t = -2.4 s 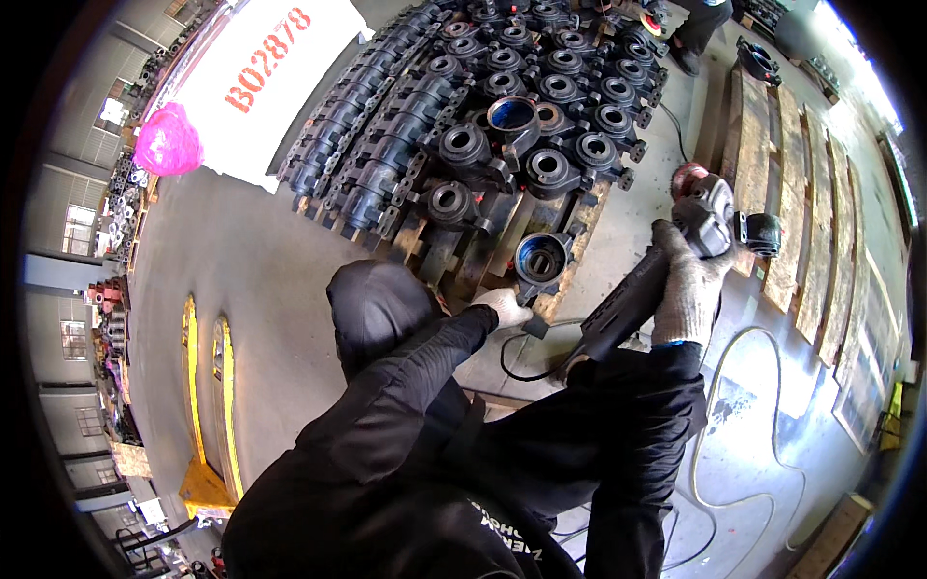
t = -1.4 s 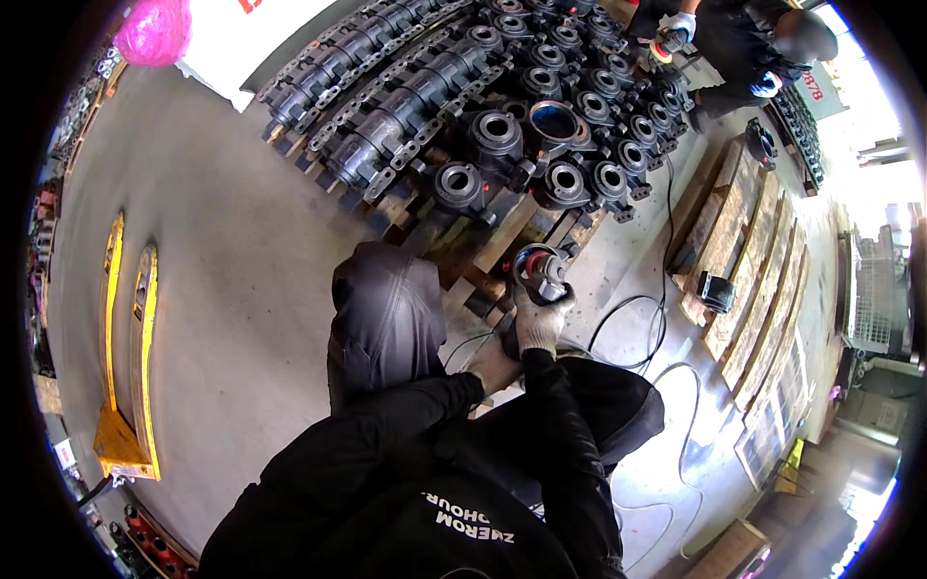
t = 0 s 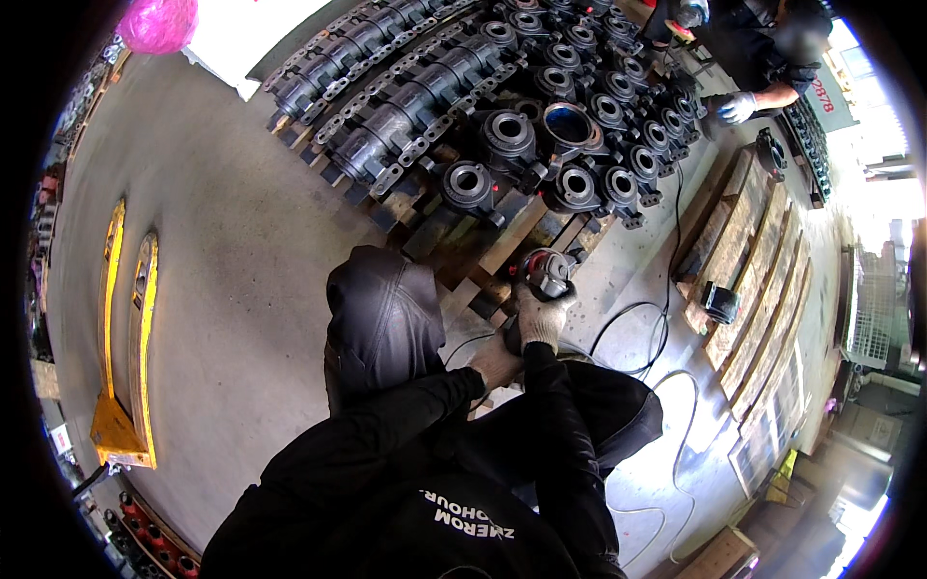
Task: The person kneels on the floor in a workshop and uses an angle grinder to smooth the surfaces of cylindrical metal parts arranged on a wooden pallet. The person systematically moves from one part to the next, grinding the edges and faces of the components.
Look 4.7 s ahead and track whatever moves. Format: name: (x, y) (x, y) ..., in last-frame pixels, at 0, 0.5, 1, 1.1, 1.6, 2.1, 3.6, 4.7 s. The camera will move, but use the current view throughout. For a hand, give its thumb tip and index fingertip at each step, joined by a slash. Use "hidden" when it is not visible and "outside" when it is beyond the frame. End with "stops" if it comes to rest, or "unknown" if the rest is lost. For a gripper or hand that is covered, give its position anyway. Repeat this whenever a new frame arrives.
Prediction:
angle grinder with red cup brush: (545, 287) (547, 286) (549, 289) (549, 288) (558, 294) (557, 291) (573, 304) (584, 332)
left hand: (534, 355)/(515, 328) (533, 355)/(516, 334) (540, 356)/(526, 330) (537, 355)/(526, 332) (543, 362)/(522, 338) (540, 359)/(513, 332) (547, 372)/(526, 348) (555, 395)/(536, 368)
right hand: (522, 284)/(566, 284) (521, 282)/(567, 284) (523, 283)/(571, 285) (524, 286)/(568, 286) (537, 291)/(581, 291) (534, 287)/(580, 290) (548, 298)/(593, 303) (563, 324)/(605, 331)

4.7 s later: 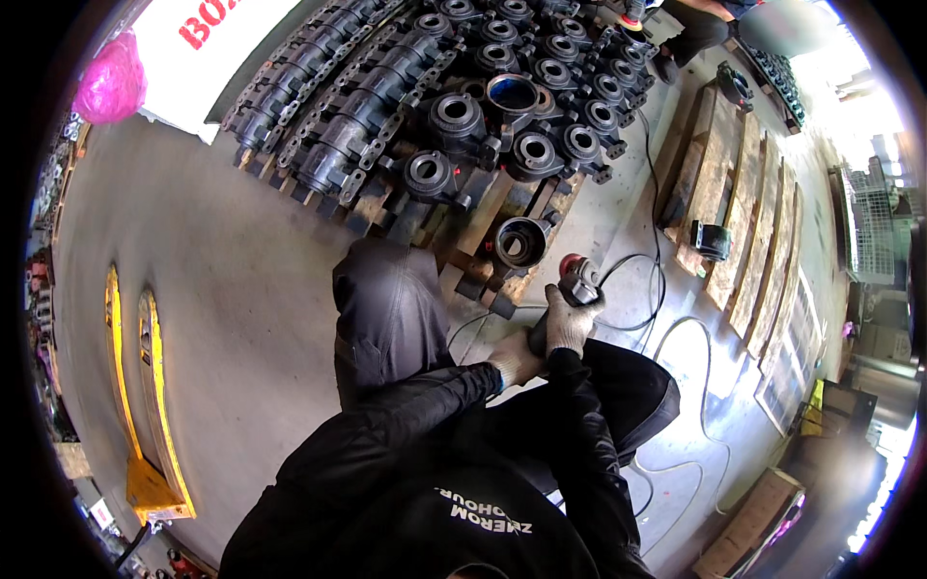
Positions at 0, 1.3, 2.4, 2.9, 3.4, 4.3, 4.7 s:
angle grinder with red cup brush: (575, 294) (531, 286) (579, 257) (575, 254) (579, 245) (641, 274) (644, 284)
left hand: (558, 362)/(535, 339) (529, 357)/(525, 346) (564, 324)/(541, 310) (564, 323)/(543, 310) (574, 312)/(551, 305) (580, 318)/(576, 306) (498, 302)/(470, 282)
right hand: (551, 289)/(597, 289) (507, 290)/(553, 275) (552, 254)/(596, 251) (550, 252)/(592, 246) (554, 243)/(596, 237) (643, 238)/(685, 234) (669, 251)/(671, 246)

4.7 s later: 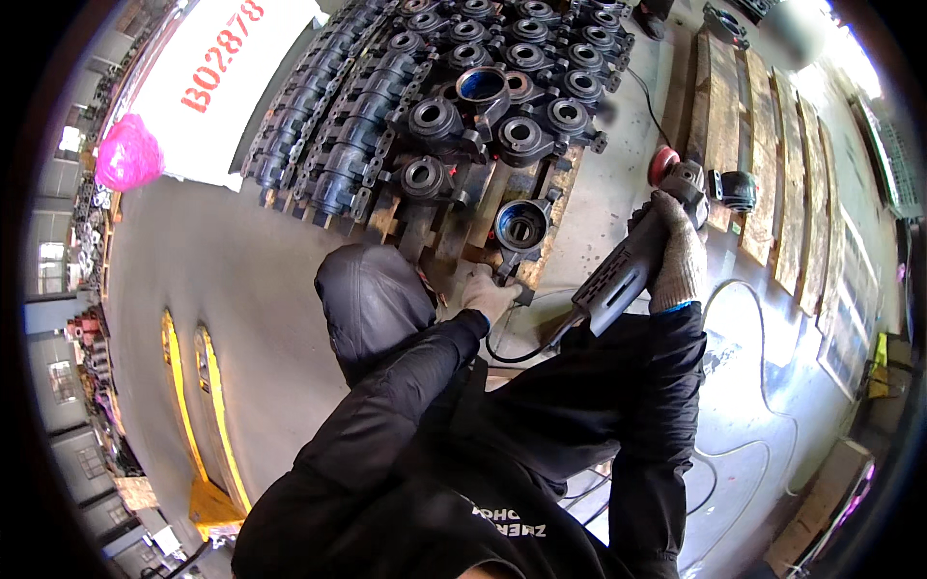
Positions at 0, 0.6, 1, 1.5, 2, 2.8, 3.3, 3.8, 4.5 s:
angle grinder with red cup brush: (645, 243) (675, 239) (683, 249) (671, 247) (668, 245) (670, 241) (662, 242) (658, 240) (652, 237)
black cylindrical metal bearing housing: (520, 229) (517, 218) (515, 213) (507, 194) (494, 201) (498, 201) (491, 216) (484, 218) (485, 195)
left hand: (517, 290)/(489, 275) (502, 265)/(489, 258) (498, 244)/(496, 246) (483, 213)/(482, 214) (464, 225)/(462, 223) (459, 209)/(456, 207) (476, 258)/(474, 251) (477, 268)/(478, 262) (502, 233)/(473, 234)
right hand: (660, 199)/(669, 196) (698, 202)/(708, 202) (710, 216)/(717, 217) (687, 212)/(710, 214) (687, 206)/(698, 207) (685, 204)/(694, 209) (677, 203)/(690, 209) (671, 200)/(686, 201) (667, 197)/(690, 200)

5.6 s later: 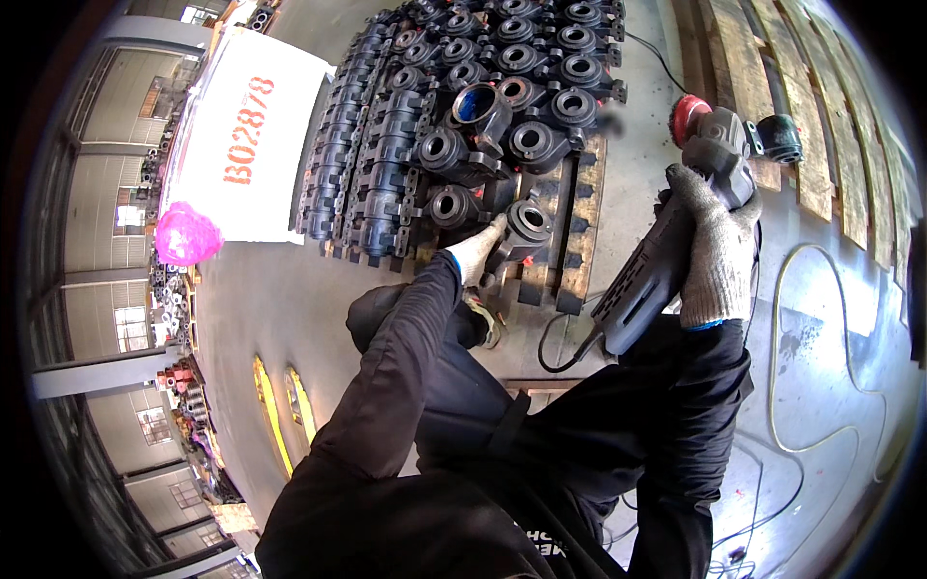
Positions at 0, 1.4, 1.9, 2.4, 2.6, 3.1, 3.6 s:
left hand: (503, 222)/(514, 244) (520, 225)/(522, 237) (507, 228)/(509, 242) (521, 275)/(521, 271) (511, 277)/(510, 273) (509, 257)/(510, 264) (517, 279)/(499, 273)

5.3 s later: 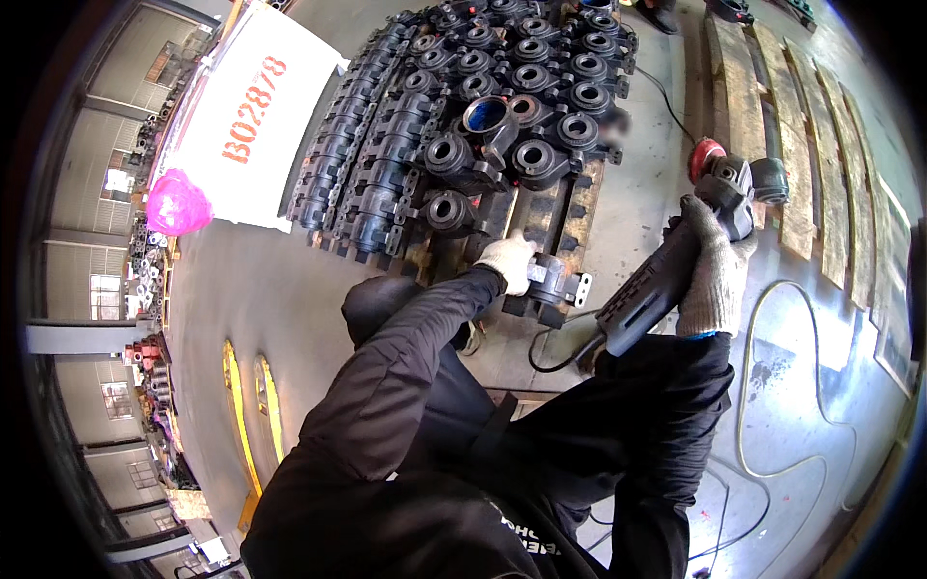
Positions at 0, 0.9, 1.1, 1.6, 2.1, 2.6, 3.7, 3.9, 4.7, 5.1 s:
angle grinder with red cup brush: (678, 252) (669, 253) (667, 255) (655, 250) (610, 239) (580, 240) (606, 252) (596, 254) (581, 262) (596, 257)
black cylindrical metal bearing housing: (547, 279) (555, 253) (557, 257) (544, 252) stops
left hand: (519, 283)/(525, 255) (511, 261)/(518, 233) (509, 261)/(520, 234) (517, 256)/(498, 216) (612, 331)/(594, 295) (609, 305)/(595, 298) (621, 320)/(603, 313) (613, 325)/(593, 316) (599, 327)/(585, 316) (610, 328)/(588, 316)
right hand: (690, 203)/(731, 208) (669, 209)/(712, 209) (665, 212)/(707, 210) (651, 209)/(701, 205) (581, 247)/(630, 217) (551, 245)/(595, 218) (577, 253)/(623, 237) (566, 258)/(610, 239) (554, 268)/(600, 241) (567, 260)/(614, 243)

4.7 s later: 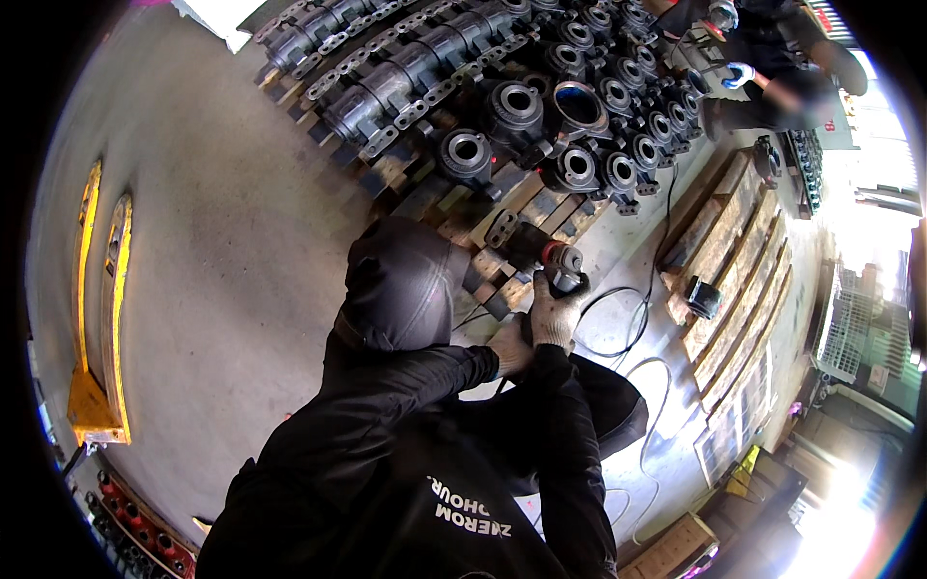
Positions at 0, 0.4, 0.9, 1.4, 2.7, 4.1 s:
left hand: (553, 346)/(535, 324) (557, 348)/(533, 323) (552, 343)/(533, 320) (552, 341)/(530, 320) (545, 349)/(530, 327) (560, 327)/(552, 317)
right hand: (541, 275)/(585, 275) (554, 274)/(591, 280) (556, 270)/(591, 275) (558, 270)/(594, 278) (551, 275)/(589, 282) (559, 263)/(600, 267)

